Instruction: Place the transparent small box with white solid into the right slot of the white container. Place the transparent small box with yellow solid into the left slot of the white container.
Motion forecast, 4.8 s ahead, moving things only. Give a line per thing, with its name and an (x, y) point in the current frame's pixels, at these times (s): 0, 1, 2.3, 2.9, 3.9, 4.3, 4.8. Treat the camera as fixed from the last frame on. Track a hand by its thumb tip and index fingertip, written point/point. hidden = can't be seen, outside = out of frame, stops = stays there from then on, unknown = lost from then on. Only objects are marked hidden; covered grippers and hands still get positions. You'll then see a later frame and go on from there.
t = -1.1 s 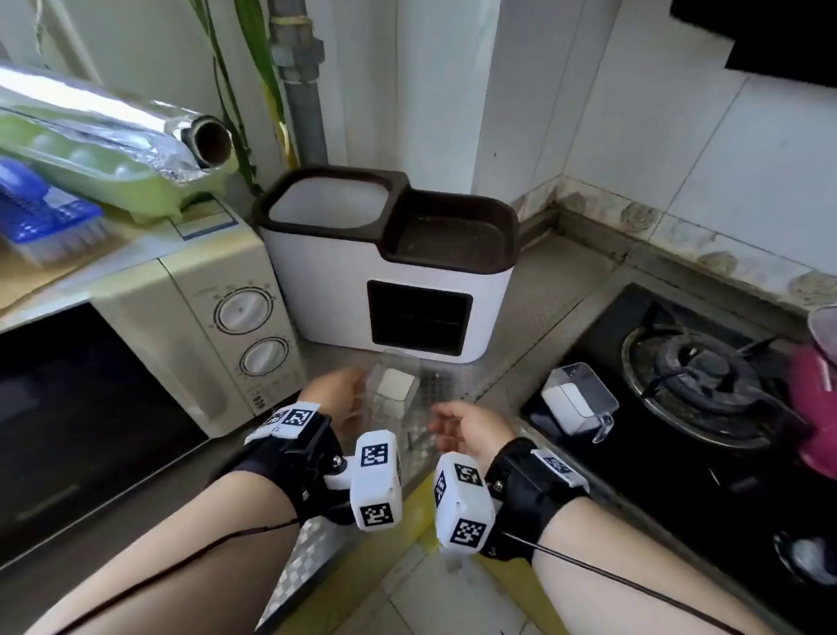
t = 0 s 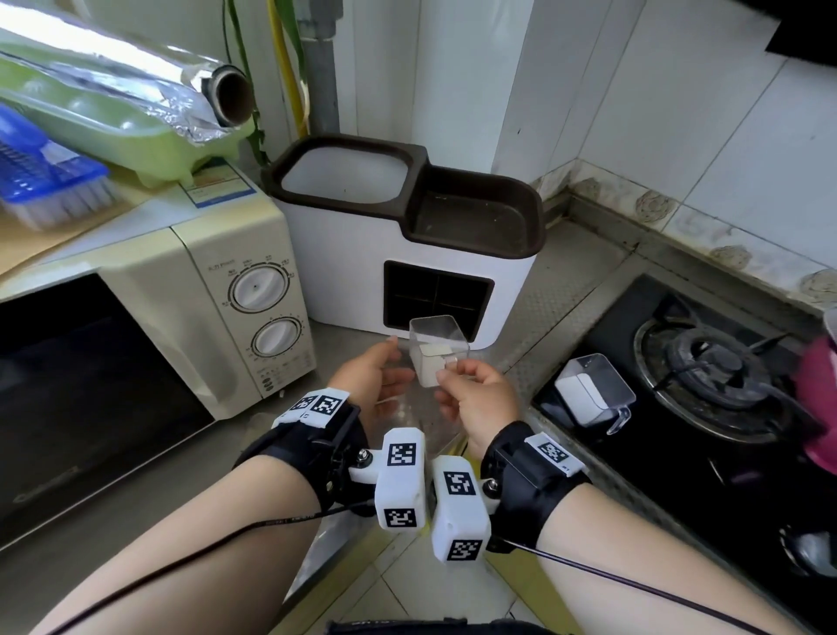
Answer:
transparent small box with white solid: (438, 350) (457, 293) stops
transparent small box with yellow solid: hidden hidden (275, 455) (363, 426) (410, 321) (411, 302) (412, 284)
left hand: (395, 337)/(412, 354) (383, 319)/(394, 335) (242, 431)/(245, 442) (345, 406)/(348, 419) (379, 350)/(384, 360) (361, 333)/(371, 347) (351, 331)/(361, 345)
right hand: (438, 372)/(444, 371) (448, 327)/(466, 286) (317, 473)/(314, 459) (378, 435)/(388, 426) (414, 345)/(423, 347) (403, 310)/(410, 314) (390, 313)/(422, 276)

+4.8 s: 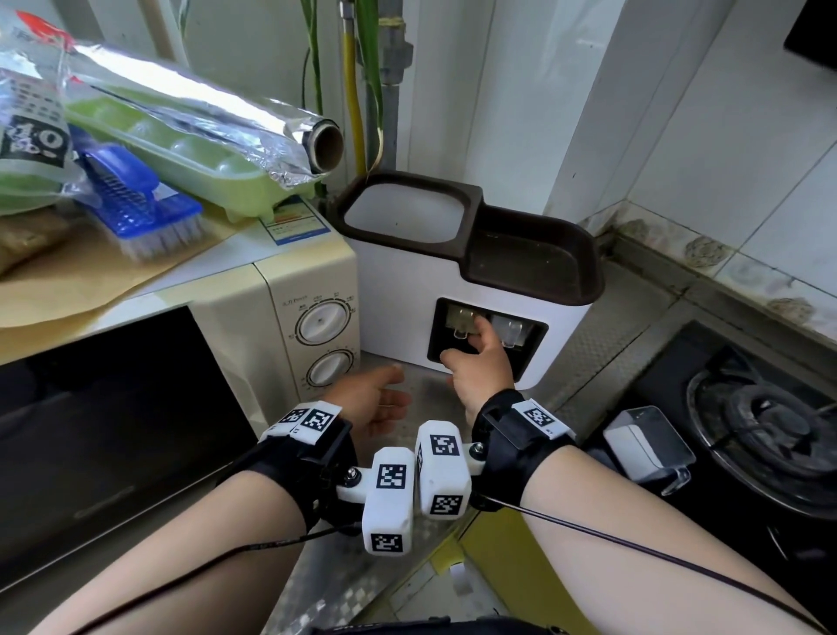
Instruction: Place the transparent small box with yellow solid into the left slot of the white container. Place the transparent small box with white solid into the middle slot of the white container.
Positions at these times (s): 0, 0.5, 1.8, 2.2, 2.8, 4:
transparent small box with white solid: (647, 444) (647, 444) (639, 441) (543, 417) (462, 373) (460, 346)
left hand: (402, 367)/(411, 381) (480, 377)/(486, 393) (558, 429)/(569, 452) (507, 416)/(517, 433) (389, 377)/(397, 393) (414, 364)/(422, 378)
right hand: (441, 351)/(473, 313) (519, 374)/(539, 349) (648, 467)/(651, 468) (564, 449)/(577, 447) (460, 391)/(468, 397) (462, 390)/(468, 353)

